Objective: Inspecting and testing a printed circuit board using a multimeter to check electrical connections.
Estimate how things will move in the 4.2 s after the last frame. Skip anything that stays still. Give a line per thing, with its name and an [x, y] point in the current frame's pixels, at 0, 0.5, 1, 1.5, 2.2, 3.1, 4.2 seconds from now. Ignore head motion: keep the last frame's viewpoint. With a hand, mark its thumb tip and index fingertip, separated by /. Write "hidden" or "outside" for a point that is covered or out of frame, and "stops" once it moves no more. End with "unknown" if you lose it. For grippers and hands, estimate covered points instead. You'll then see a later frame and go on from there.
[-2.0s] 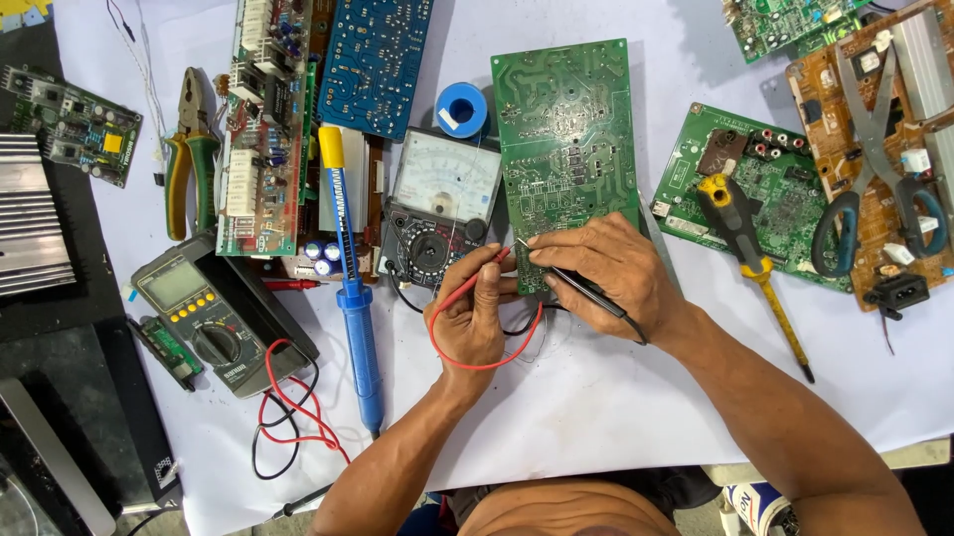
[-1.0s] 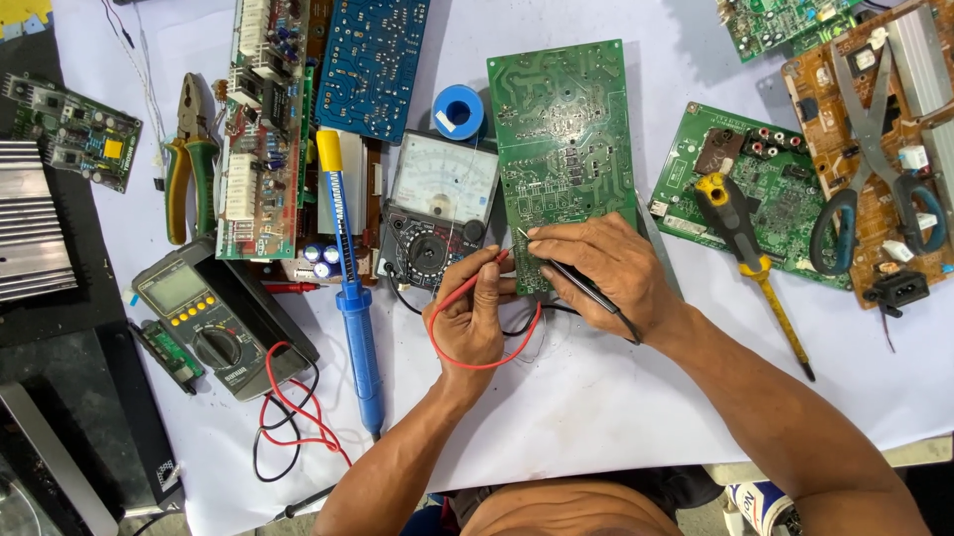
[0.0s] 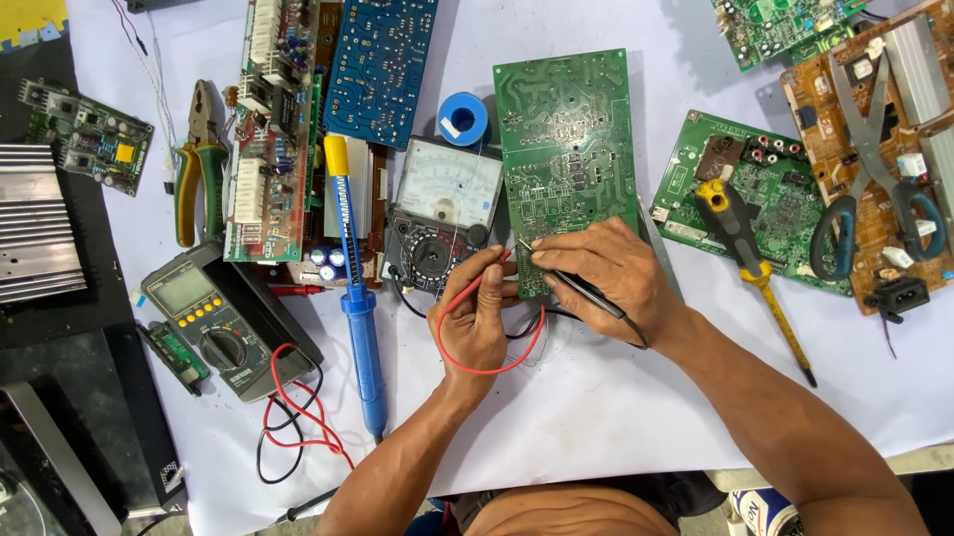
red multimeter probe: [477, 283] [479, 282] [489, 287] [491, 285] [499, 282] [516, 293] [501, 267]
black multimeter probe: [584, 287] [592, 291] [595, 296] [594, 289] [598, 293] [606, 278] [602, 278]
left hand: [488, 269]/[494, 250] [496, 268]/[496, 252] [515, 268]/[515, 256] [513, 271]/[512, 257] [516, 266]/[510, 243] [538, 277]/[532, 260] [526, 250]/[523, 231]
right hand: [544, 273]/[536, 264] [552, 281]/[541, 272] [552, 283]/[549, 276] [551, 275]/[546, 268] [555, 278]/[553, 269] [564, 270]/[563, 260] [563, 261]/[556, 257]

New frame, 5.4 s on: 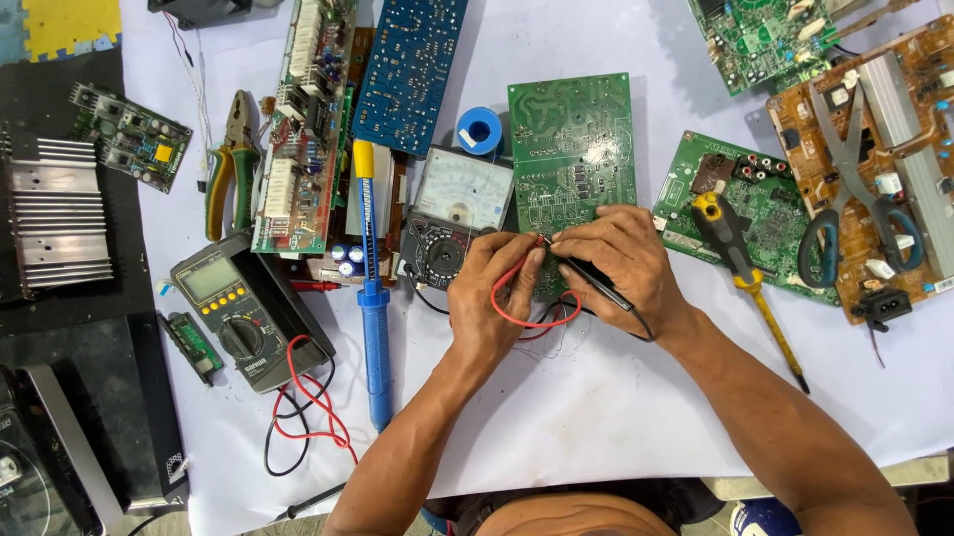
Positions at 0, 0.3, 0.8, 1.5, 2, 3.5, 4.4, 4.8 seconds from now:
right hand: [558, 264]/[554, 251] [561, 268]/[556, 255] [561, 267]/[557, 252] [563, 265]/[559, 258] [569, 264]/[571, 250] [575, 257]/[574, 243] [568, 267]/[569, 254] [569, 269]/[571, 258]

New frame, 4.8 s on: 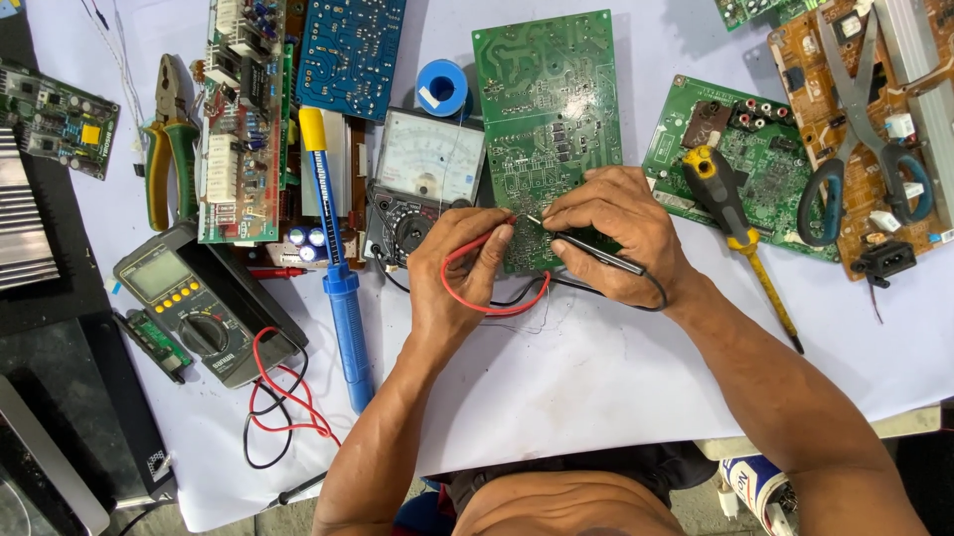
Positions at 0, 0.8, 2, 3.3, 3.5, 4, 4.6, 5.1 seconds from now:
red multimeter probe: [481, 238] [476, 243] [460, 237] [467, 238] [467, 238] [460, 232] stops
black multimeter probe: [595, 249] [595, 252] [569, 263] [576, 253] [574, 252] [564, 256] stops
left hand: [506, 227]/[507, 214] [502, 233]/[503, 223] [487, 233]/[492, 223] [490, 227]/[492, 215] [489, 227]/[491, 215] [480, 222]/[488, 214] stops
right hand: [547, 243]/[548, 230] [552, 248]/[550, 237] [529, 247]/[520, 230] [540, 241]/[534, 224] [534, 244]/[528, 225] [526, 247]/[517, 226] [524, 243]/[513, 218] [527, 247]/[516, 226]

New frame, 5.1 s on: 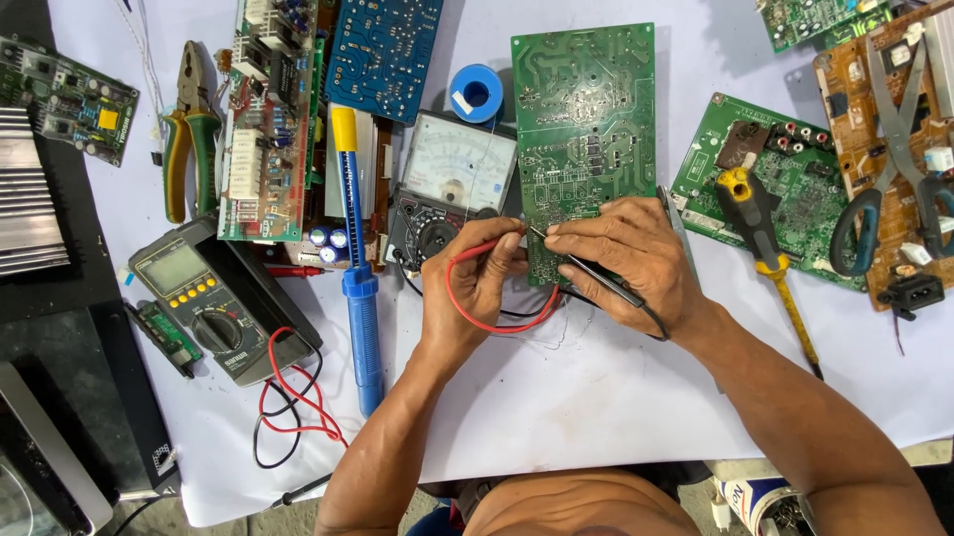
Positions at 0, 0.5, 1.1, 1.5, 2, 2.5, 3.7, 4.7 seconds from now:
black multimeter probe: [598, 274] [607, 276] [599, 283] [599, 284] [602, 285] [606, 292] [610, 300] [609, 308]
large green circuit board: [587, 153] [585, 156] [583, 158] [584, 156] [584, 155] [583, 158] [587, 175] [587, 182]
left hand: [515, 236]/[519, 226] [511, 238]/[516, 230] [511, 238]/[518, 232] [511, 239]/[518, 236] [515, 241]/[519, 238] [519, 248]/[523, 247] [524, 257]/[526, 254] [523, 259]/[525, 255]
right hand: [559, 265]/[549, 243] [563, 266]/[555, 247] [556, 270]/[548, 253] [561, 271]/[550, 256] [560, 273]/[551, 258] [564, 286]/[555, 272] [566, 296]/[557, 280] [563, 307]/[552, 291]

